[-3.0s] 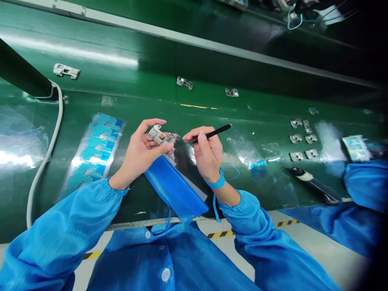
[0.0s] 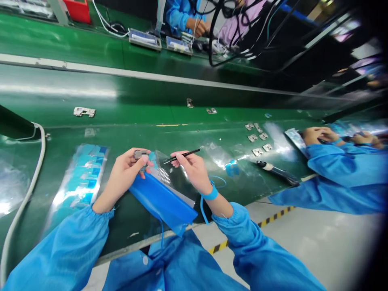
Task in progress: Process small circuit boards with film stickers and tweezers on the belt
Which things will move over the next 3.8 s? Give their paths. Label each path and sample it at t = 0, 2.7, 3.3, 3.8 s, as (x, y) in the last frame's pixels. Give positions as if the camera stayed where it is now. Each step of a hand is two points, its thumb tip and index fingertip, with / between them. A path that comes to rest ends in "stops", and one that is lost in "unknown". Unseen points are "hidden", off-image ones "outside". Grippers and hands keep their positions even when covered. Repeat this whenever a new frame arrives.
small circuit board: (141, 154) (163, 159) (157, 158) (161, 163)
left hand: (153, 156)/(150, 153) (153, 161)/(149, 148) (157, 159)/(146, 153) (162, 164)/(158, 156)
right hand: (176, 155)/(171, 157) (178, 141)/(173, 150) (175, 147)/(171, 154) (172, 153)/(171, 159)

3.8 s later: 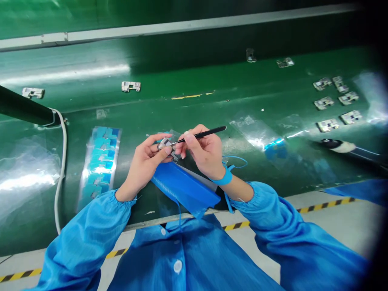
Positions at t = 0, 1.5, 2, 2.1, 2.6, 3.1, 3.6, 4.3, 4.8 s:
black tweezers: (200, 134) (197, 134) (197, 134) (196, 135) (196, 134) (195, 134) (210, 132) (209, 68) (187, 75)
small circuit board: (168, 149) (170, 151) (169, 151) (169, 151) (170, 152) (170, 151) (169, 150) (186, 84) (182, 76)
left hand: (175, 148)/(171, 137) (173, 150)/(172, 140) (171, 149)/(172, 140) (172, 150)/(172, 141) (174, 150)/(173, 141) (174, 148)/(172, 141) (170, 143)/(171, 141) (147, 130)/(146, 122) (140, 132)/(141, 125)
right hand: (185, 133)/(185, 140) (182, 135)/(183, 139) (183, 135)/(182, 140) (182, 135)/(182, 140) (181, 135)/(182, 138) (180, 135)/(182, 139) (202, 126)/(194, 135) (191, 78)/(197, 91) (176, 89)/(181, 82)

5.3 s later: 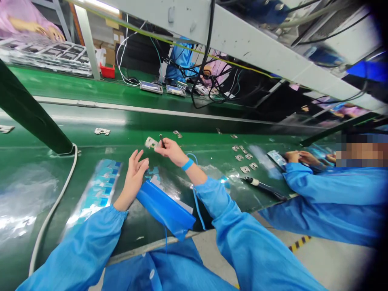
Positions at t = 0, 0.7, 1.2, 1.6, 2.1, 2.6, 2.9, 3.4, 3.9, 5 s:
black tweezers: (162, 141) (168, 153) (179, 153) (168, 166) (169, 165) (168, 165) (169, 164) (175, 165) (171, 168) (174, 183)
small circuit board: (152, 143) (136, 161) (136, 163) (150, 175) (151, 176) (150, 177) (152, 173) (155, 174) (154, 169) (147, 181)
left hand: (147, 160)/(140, 149) (143, 157)/(141, 156) (142, 162)/(142, 154) (153, 183)/(154, 176) (153, 182)/(155, 176) (153, 183)/(155, 176) (157, 177)/(156, 171) (160, 173)/(159, 175) (162, 171)/(156, 168) (155, 184)/(150, 187)
right hand: (151, 148)/(159, 146) (164, 155)/(162, 158) (178, 150)/(172, 154) (163, 165)/(164, 169) (162, 165)/(163, 169) (162, 165)/(163, 169) (166, 161)/(166, 166) (173, 161)/(171, 167) (168, 166)/(166, 172) (165, 184)/(165, 183)

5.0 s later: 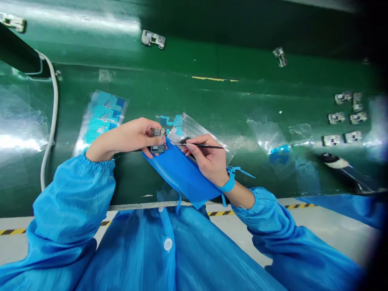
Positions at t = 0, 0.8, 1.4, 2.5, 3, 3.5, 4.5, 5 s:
black tweezers: (202, 145) (201, 138) (199, 138) (198, 137) (202, 132) stops
small circuit board: (158, 140) (156, 141) (155, 141) (158, 137) (175, 135) (176, 140) stops
left hand: (171, 145)/(164, 146) (168, 146)/(165, 149) (168, 146)/(162, 147) (164, 141)/(168, 130) (178, 130)/(190, 122) (176, 137)/(191, 128) (183, 147)/(192, 130) (186, 147)/(191, 130)
right hand: (187, 145)/(187, 143) (188, 134)/(189, 139) (187, 134)/(188, 140) (189, 136)/(188, 140) (194, 130)/(186, 137) (188, 134)/(184, 136) stops

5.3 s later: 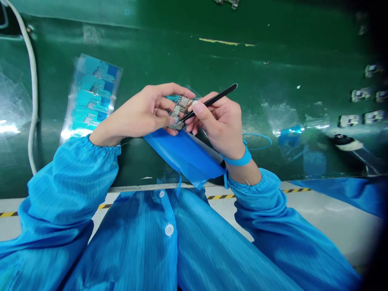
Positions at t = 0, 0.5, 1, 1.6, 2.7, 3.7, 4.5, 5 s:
black tweezers: (207, 104) (257, 84) (262, 19) outside (206, 80) (220, 77) (214, 81) (215, 81)
small circuit board: (181, 112) (180, 94) outside hidden outside stops
small circuit board: (227, 2) (227, 2) (227, 2) outside (163, 102) (172, 99) (169, 98) (169, 98)
left hand: (189, 127)/(198, 101) (191, 108)/(192, 81) (176, 66)/(168, 40) (161, 68)/(167, 70) (169, 106)/(163, 113) (184, 105)/(181, 99) (184, 106)/(186, 92) (179, 109)/(187, 92)
right hand: (194, 102)/(191, 109) (260, 71)/(230, 93) (227, 26)/(228, 54) (231, 11)/outside (189, 81)/(188, 92) (214, 71)/(199, 94) (200, 73)/(194, 94) (202, 77)/(192, 92)

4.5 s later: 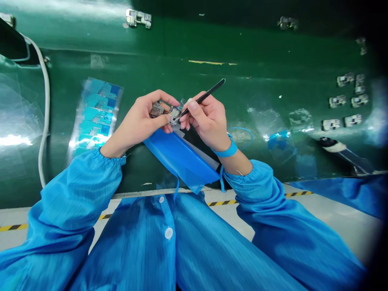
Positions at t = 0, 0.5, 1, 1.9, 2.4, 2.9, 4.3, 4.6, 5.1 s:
black tweezers: (201, 99) (203, 98) (204, 97) (203, 97) (203, 97) (205, 96) (233, 85) (231, 84) (255, 21)
small circuit board: (165, 112) (165, 112) (166, 112) (166, 114) (165, 113) (166, 113) (165, 105) (164, 104) (220, 37)
left hand: (178, 119)/(179, 107) (174, 121)/(180, 107) (176, 121)/(179, 107) (179, 122)/(178, 109) (183, 121)/(178, 110) (180, 122)/(179, 108) (183, 102)/(176, 99) (185, 111)/(175, 99) (171, 97)/(164, 80)
right hand: (188, 94)/(186, 108) (190, 96)/(185, 106) (191, 95)/(186, 105) (192, 100)/(184, 106) (191, 101)/(184, 106) (192, 99)/(185, 106) (227, 82)/(210, 98) (224, 83)/(206, 96) (222, 35)/(228, 50)

